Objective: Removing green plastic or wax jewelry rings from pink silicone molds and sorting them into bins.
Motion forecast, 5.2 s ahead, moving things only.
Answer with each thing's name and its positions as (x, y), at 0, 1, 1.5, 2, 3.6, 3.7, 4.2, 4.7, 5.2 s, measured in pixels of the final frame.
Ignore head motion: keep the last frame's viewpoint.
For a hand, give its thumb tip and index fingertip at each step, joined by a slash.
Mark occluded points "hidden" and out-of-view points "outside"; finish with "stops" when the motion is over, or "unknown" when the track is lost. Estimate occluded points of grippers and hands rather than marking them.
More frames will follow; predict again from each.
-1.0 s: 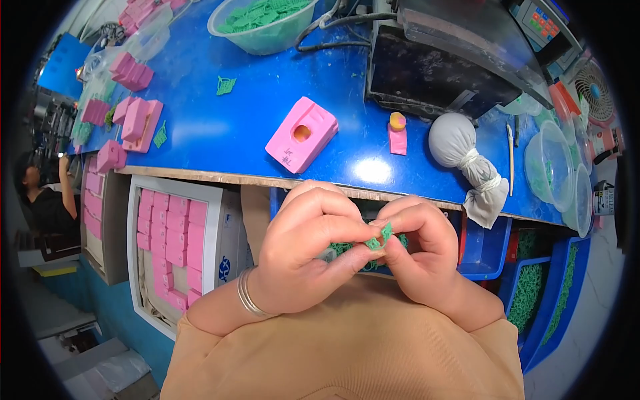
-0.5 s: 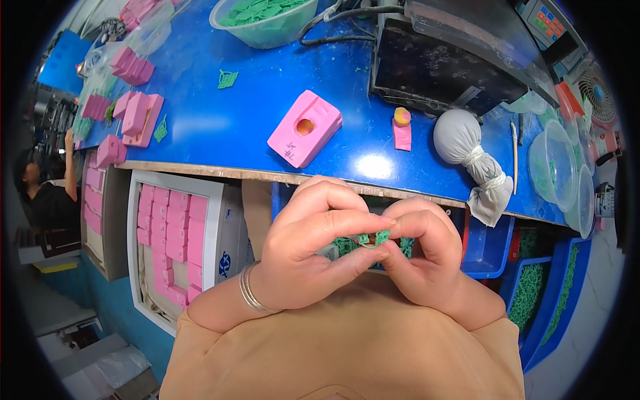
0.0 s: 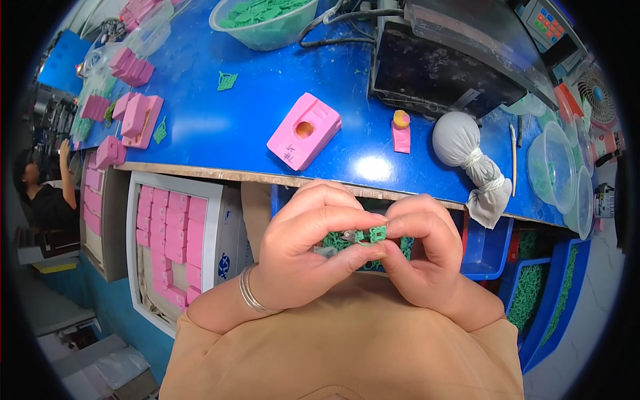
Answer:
green wax ring: (373, 235) (380, 208) (378, 208) (385, 201) (518, 174) (514, 173) (583, 187) hidden hidden
left hand: (375, 255)/(375, 221) (372, 247)/(376, 235) (375, 243)/(376, 239) (372, 321)/(369, 314) outside/(413, 367) outside/(395, 367) (303, 392)/(369, 356) (326, 381)/(378, 347) (346, 373)/(381, 343)
right hand: (376, 240)/(383, 231) (395, 211)/(393, 215) (395, 208)/(384, 213) (396, 209)/(392, 202) (514, 202)/(526, 195) (508, 199)/(521, 190) (555, 189)/(570, 187) unknown

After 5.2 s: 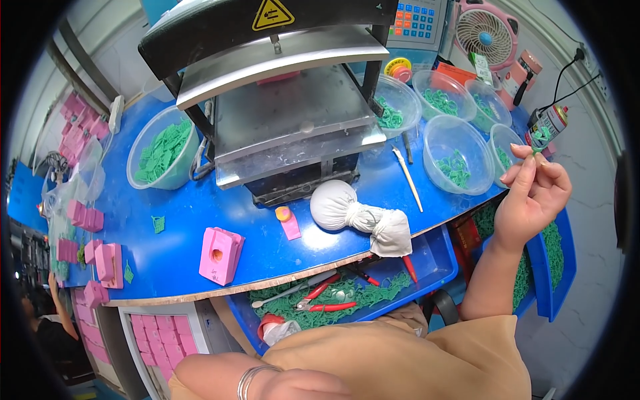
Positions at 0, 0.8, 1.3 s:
left hand: outside/(316, 384) outside/(302, 396) (231, 352)/(223, 347)
right hand: (525, 161)/(542, 160) (492, 155)/(500, 151) (448, 336)/(465, 320)

